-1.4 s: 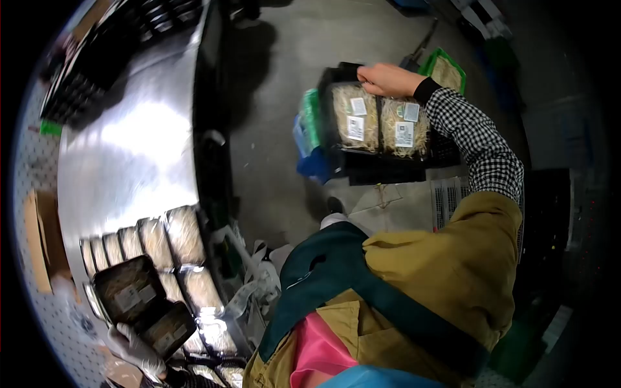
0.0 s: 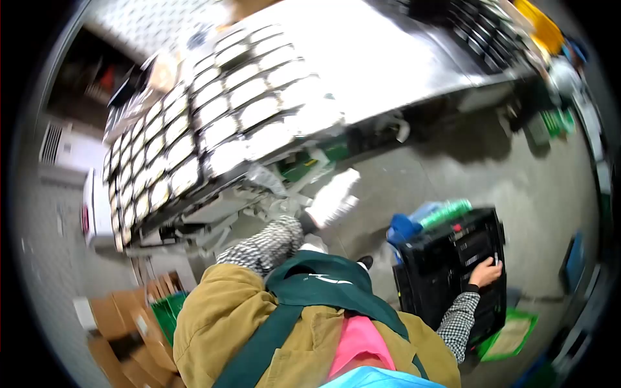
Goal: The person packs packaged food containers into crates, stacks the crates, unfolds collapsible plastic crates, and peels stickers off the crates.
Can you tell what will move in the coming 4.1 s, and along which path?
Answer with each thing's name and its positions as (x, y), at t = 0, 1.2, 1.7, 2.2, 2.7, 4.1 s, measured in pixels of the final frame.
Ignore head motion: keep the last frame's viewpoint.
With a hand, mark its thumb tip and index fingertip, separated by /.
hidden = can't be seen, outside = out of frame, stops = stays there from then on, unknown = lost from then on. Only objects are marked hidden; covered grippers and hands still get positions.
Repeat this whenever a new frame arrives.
pair of black sprout trays: (233, 48) (216, 64) (185, 74) (423, 270) (444, 207) hidden
pair of black sprout trays: hidden (151, 200) (148, 200) (169, 184) (161, 175) (468, 337)
left hand: (350, 203)/(353, 182) (148, 180)/(150, 189) (146, 174)/(145, 180) (146, 176)/(143, 172) (157, 167)/(155, 168) (464, 364)/(470, 357)
right hand: (490, 258)/(498, 261) (245, 50)/(253, 53) (241, 44)/(246, 44) (455, 254)/(461, 253) (448, 227)/(453, 226) (355, 366)/outside

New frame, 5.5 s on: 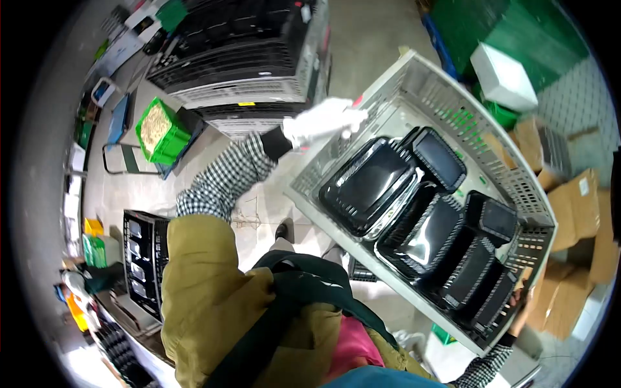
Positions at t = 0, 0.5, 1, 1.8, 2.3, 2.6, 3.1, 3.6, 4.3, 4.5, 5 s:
grey perforated crate: (422, 202) (243, 47) (159, 30) (182, 35) (163, 59) stops
black crate with food trays: (146, 262) (146, 262) (146, 262) (146, 262) (150, 264) (156, 266) (157, 259) (233, 206) (276, 187) (276, 182) (290, 194)
black folding crate with red latches: (396, 208) (396, 208) (396, 208) (396, 208) (396, 208) (396, 208) (396, 208) (396, 208) (396, 208) (396, 208) (407, 227)
left hand: (363, 116)/(363, 123) outside (128, 32)/(135, 22) (148, 75)/(147, 71) (140, 305)/(139, 309) (158, 323)/(161, 326) (133, 308)/(135, 309) (172, 219)/(173, 217) (233, 184)/(231, 183) (236, 179)/(234, 179) (345, 233)/(351, 227)
right hand: (532, 289)/(524, 281) (522, 30)/(508, 29) outside outside (210, 124)/(214, 118) (148, 228)/(152, 218) (160, 220)/(163, 217) (297, 204)/(309, 204) (317, 192)/(320, 192) (313, 193)/(318, 191) (400, 248)/(407, 246)

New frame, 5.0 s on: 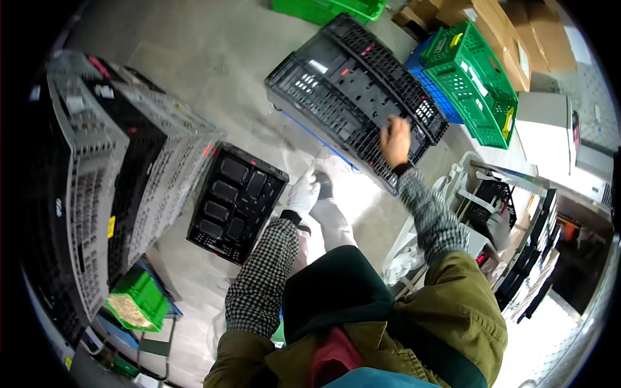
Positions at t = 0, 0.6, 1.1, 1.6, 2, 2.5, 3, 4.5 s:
black folding crate with red latches: (359, 97) (374, 89) (365, 111) (365, 100) (370, 103) (380, 111) (362, 116) (376, 94)
white paper sticker: hidden (414, 128) (414, 128) (414, 128) (414, 128) (451, 174) hidden hidden
left hand: (313, 184)/(312, 170) (379, 119)/(363, 116) (349, 75)/(337, 65) (324, 29)/(313, 23) (319, 28)/(306, 24) (324, 31)/(310, 29) (324, 33)/(311, 31) (309, 85)/(284, 67)
right hand: (381, 130)/(385, 118) (444, 79)/(449, 71) (401, 129)/(412, 135) (437, 127)/(441, 134) (459, 119)/(460, 122) (478, 156)/(476, 160) (473, 161)/(472, 165) (451, 117)/(451, 109)

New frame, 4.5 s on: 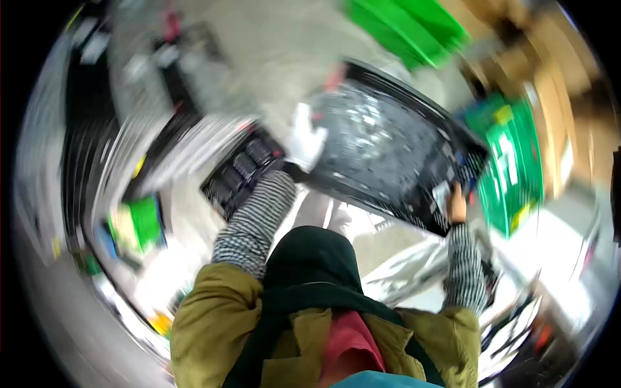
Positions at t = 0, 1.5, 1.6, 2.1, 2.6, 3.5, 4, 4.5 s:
white paper sticker: hidden (189, 351) (189, 351) (189, 351) (189, 351) (189, 351) (176, 341) (167, 332)
left hand: (320, 130)/(306, 107) (223, 353)/(223, 352) (224, 359)/(223, 358) (214, 354)/(212, 352) (200, 350)/(201, 351) (223, 348)/(228, 353) (236, 352)/(241, 352) (245, 359)/(240, 359)
right hand: (449, 193)/(454, 185) (192, 326)/(192, 321) (186, 328)/(187, 324) (206, 347)/(211, 344) (159, 324)/(167, 323) (191, 324)/(186, 318) (178, 325)/(175, 321) (173, 315)/(173, 315)

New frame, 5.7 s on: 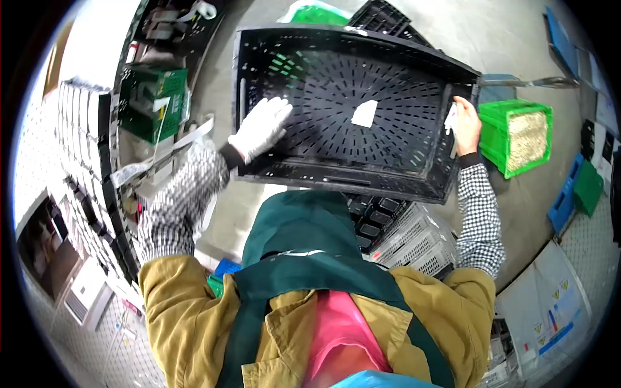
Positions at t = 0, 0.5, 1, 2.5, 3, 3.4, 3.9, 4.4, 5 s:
black folding crate with radial slots: (351, 114) (344, 97) stops
white paper sticker: (451, 118) (306, 159) (256, 190) hidden hidden hidden hidden hidden hidden
left hand: (283, 130)/(296, 110) (293, 169)/(291, 153) (208, 223)/(206, 215) (250, 225)/(250, 222) (251, 222)/(251, 219) (255, 221)/(255, 218) (256, 220)/(257, 218) (259, 222)/(259, 218) (140, 268)/(136, 271)
right hand: (453, 106)/(448, 103) (310, 154)/(298, 158) (240, 199)/(240, 199) (295, 111)/(294, 105) (282, 118)/(287, 108) (293, 110)/(302, 99) (307, 110)/(310, 109) (300, 161)/(304, 161) (102, 241)/(107, 238)

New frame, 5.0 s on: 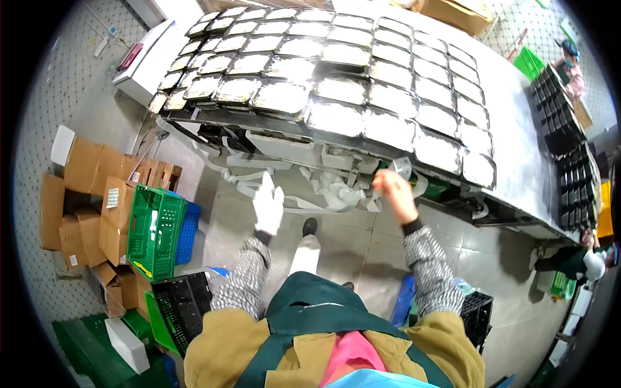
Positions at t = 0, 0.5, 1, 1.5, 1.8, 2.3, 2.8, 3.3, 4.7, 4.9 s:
pair of black sprout trays: (346, 48) (340, 39) (406, 50) (460, 358) (461, 357) (463, 359) (463, 359) hidden hidden hidden
pair of black sprout trays: (260, 94) (259, 90) (265, 94) (400, 154) (471, 318) (475, 330) (473, 327) (473, 327) (473, 327) hidden
pair of black sprout trays: hidden hidden hidden hidden hidden hidden hidden (246, 74) (471, 364) (470, 363)
pair of black sprout trays: hidden hidden hidden hidden hidden hidden hidden (215, 80) (507, 338) (482, 329)
left hand: (280, 190)/(267, 174) (267, 68)/(260, 77) (274, 72)/(267, 75) (413, 126)/(402, 119) (492, 303)/(491, 301) (478, 326)/(488, 323) (302, 142)/(300, 123) (200, 71)/(191, 74) (503, 338)/(506, 336) (471, 330)/(473, 330)
right hand: (388, 175)/(379, 175) (367, 38)/(375, 46) (433, 59)/(440, 63) (452, 371)/(444, 372) (446, 368)/(444, 363) (455, 339)/(452, 336) (496, 280)/(499, 280) (266, 68)/(278, 70) (453, 368)/(456, 365) (455, 364)/(457, 363)

